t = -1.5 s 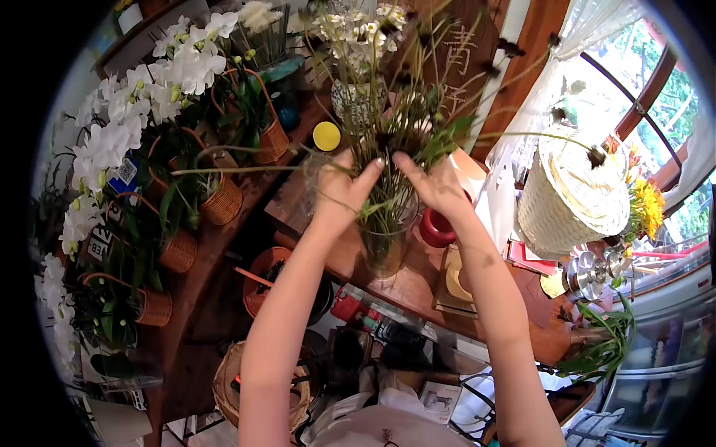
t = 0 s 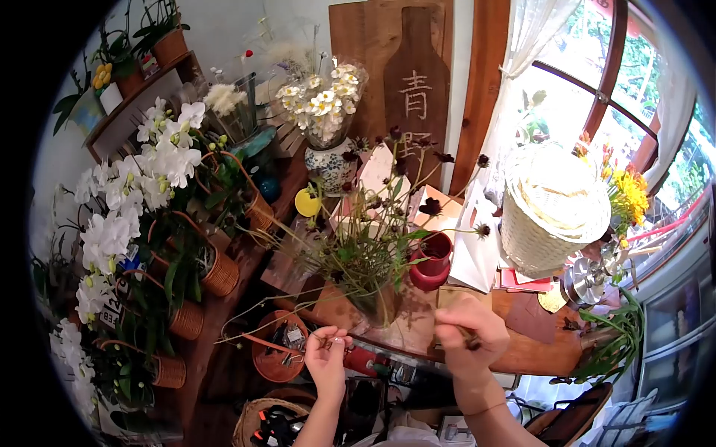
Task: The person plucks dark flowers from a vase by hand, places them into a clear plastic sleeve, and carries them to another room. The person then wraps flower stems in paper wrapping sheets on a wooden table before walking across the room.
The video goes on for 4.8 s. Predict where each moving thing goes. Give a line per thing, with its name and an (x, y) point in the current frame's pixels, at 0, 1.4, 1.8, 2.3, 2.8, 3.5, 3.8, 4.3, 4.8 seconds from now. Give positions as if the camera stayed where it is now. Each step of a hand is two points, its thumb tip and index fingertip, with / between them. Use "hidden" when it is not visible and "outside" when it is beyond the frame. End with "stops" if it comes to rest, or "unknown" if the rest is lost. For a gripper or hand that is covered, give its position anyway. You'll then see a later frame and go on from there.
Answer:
bunch of dark cosmos flowers: (369, 248) (362, 240) (369, 245) (369, 241) (370, 239) (374, 237) (371, 238) (353, 235) (303, 246)
left hand: (339, 338)/(335, 329) (303, 342)/(303, 335) (299, 342)/(291, 334) (302, 336)/(297, 329) (302, 337)/(296, 329) (308, 338)/(303, 329) (312, 338)/(305, 329) (313, 340)/(307, 333) (296, 342)/(293, 335)
right hand: (433, 325)/(440, 310) (516, 329)/(494, 317) (494, 258)/(510, 230) (432, 258)/(443, 241) (494, 223)/(508, 199) (455, 200)/(460, 182) (455, 194)/(477, 156) (376, 226)/(369, 187) (313, 218)/(313, 164)

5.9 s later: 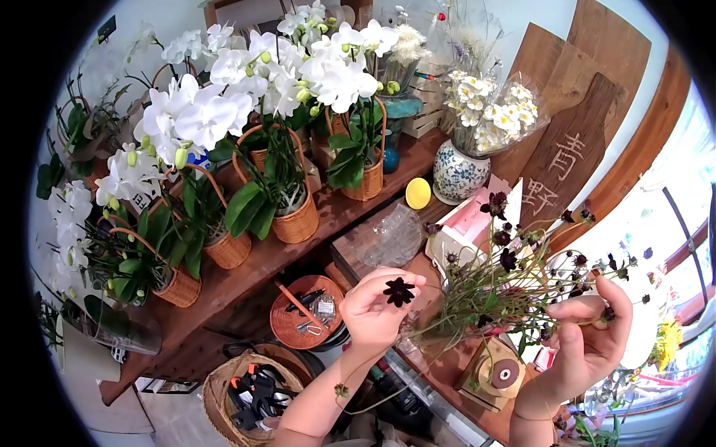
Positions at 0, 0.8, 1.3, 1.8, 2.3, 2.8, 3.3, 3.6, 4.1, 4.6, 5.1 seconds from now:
bunch of dark cosmos flowers: (492, 293) (525, 296) (547, 286) (545, 289) (550, 291) (518, 291) (508, 294) (515, 294) (522, 290) stops
left hand: (417, 289)/(410, 278) (437, 265)/(437, 253) (491, 297)/(496, 280) (487, 308)/(492, 289) (479, 308)/(486, 286) (475, 293)/(465, 280) (433, 275)/(432, 259) (434, 276)/(433, 261) (446, 304)/(446, 295) stops
right hand: (568, 321)/(601, 278) (574, 361)/(614, 333) (567, 384)/(601, 345) (582, 376)/(593, 387) (580, 380)/(621, 358) (496, 411)/(495, 406) (400, 349)/(416, 311) (414, 325)/(464, 283) (462, 313)/(475, 300) (455, 320)/(471, 314) (448, 323)/(463, 318)

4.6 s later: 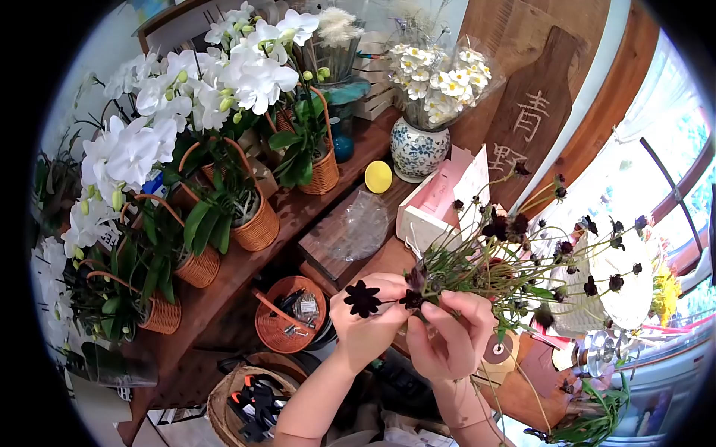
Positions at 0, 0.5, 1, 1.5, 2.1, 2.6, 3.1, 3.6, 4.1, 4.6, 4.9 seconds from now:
bunch of dark cosmos flowers: (487, 274) (483, 272) (483, 271) (485, 274) (492, 275) (493, 274) (482, 278) (478, 280) (503, 272) (501, 276) (505, 280)
left hand: (408, 300)/(403, 293) (407, 299)/(401, 291) (413, 298)/(407, 292) (416, 302)/(411, 294) (419, 307)/(418, 293) (421, 305)/(417, 296) (403, 280)/(385, 277) (388, 233)/(379, 232) (382, 237)/(365, 234) (383, 239)/(369, 235) (393, 239)/(374, 241)
right hand: (412, 316)/(425, 309) (402, 321)/(416, 315) (407, 321)/(420, 312) (406, 324)/(426, 318) (401, 328)/(421, 317) (412, 330)/(429, 328) (373, 396)/(383, 390) (521, 294)/(524, 284) (566, 259)/(575, 249) (567, 268)/(575, 264) (573, 258)/(578, 246)

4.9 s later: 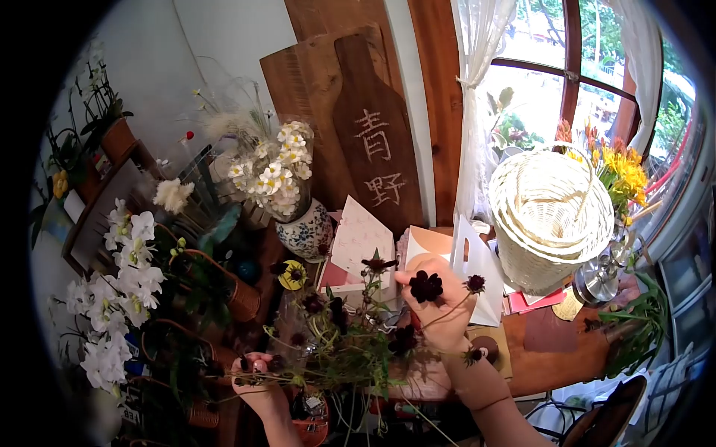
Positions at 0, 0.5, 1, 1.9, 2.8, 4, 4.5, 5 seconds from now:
bunch of dark cosmos flowers: (349, 346) (341, 352) (337, 349) (317, 353) (277, 366) (363, 334) (384, 314) (420, 286)
clear glass vase: (365, 380) (365, 380) (365, 380) (365, 380) (365, 380) (386, 377) (403, 350) (419, 333)
left hand: (257, 355)/(253, 359) (261, 360)/(255, 361) (262, 361)/(259, 363) (268, 370)/(263, 369) (277, 386)/(259, 379) (376, 386)/(359, 373) (400, 377)/(366, 361) (417, 384)/(379, 362)
right hand: (404, 291)/(406, 274) (434, 371)/(459, 324) (401, 366)/(396, 351) (402, 347)/(408, 340) (464, 398)/(491, 348) (384, 384)/(392, 359) (410, 354)/(406, 351) (444, 332)/(439, 328)

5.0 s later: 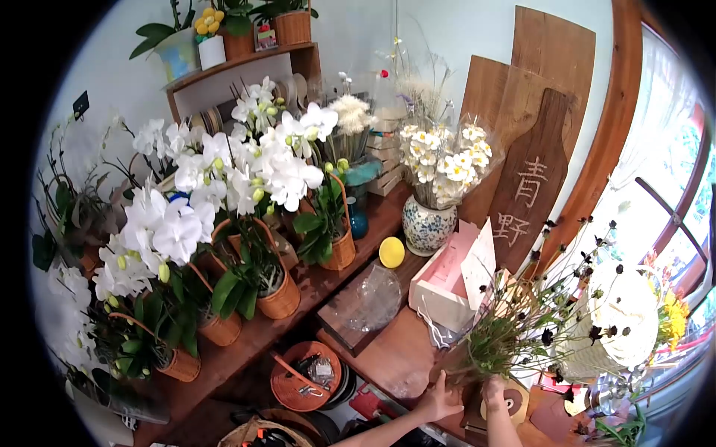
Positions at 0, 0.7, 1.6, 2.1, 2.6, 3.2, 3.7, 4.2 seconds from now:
clear plastic sleeve with dark-budded stems: hidden hidden hidden hidden hidden (361, 109) (366, 95) (385, 29)
left hand: (459, 404)/(438, 370) (334, 399)/(342, 403) (341, 367)/(334, 355) (361, 356)/(348, 332) (353, 355)/(346, 333) (355, 353)/(346, 331) unknown
right hand: (491, 371)/(489, 366) (405, 383)/(401, 387) (379, 177)/(380, 174) (337, 134)/(348, 126) (360, 134)/(365, 120) (340, 141)/(340, 133) (350, 107)/(350, 105) (379, 28)/(380, 28)

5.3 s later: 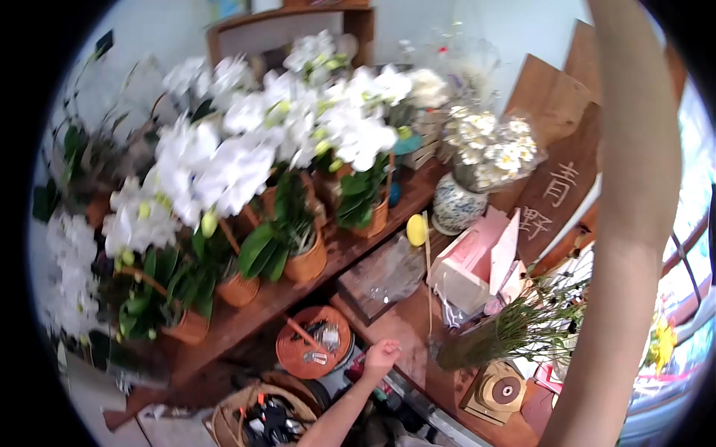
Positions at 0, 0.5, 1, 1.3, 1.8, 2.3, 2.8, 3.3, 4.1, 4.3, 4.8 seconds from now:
clear plastic sleeve with dark-budded stems: hidden (325, 395) outside outside hidden hidden hidden hidden hidden hidden hidden

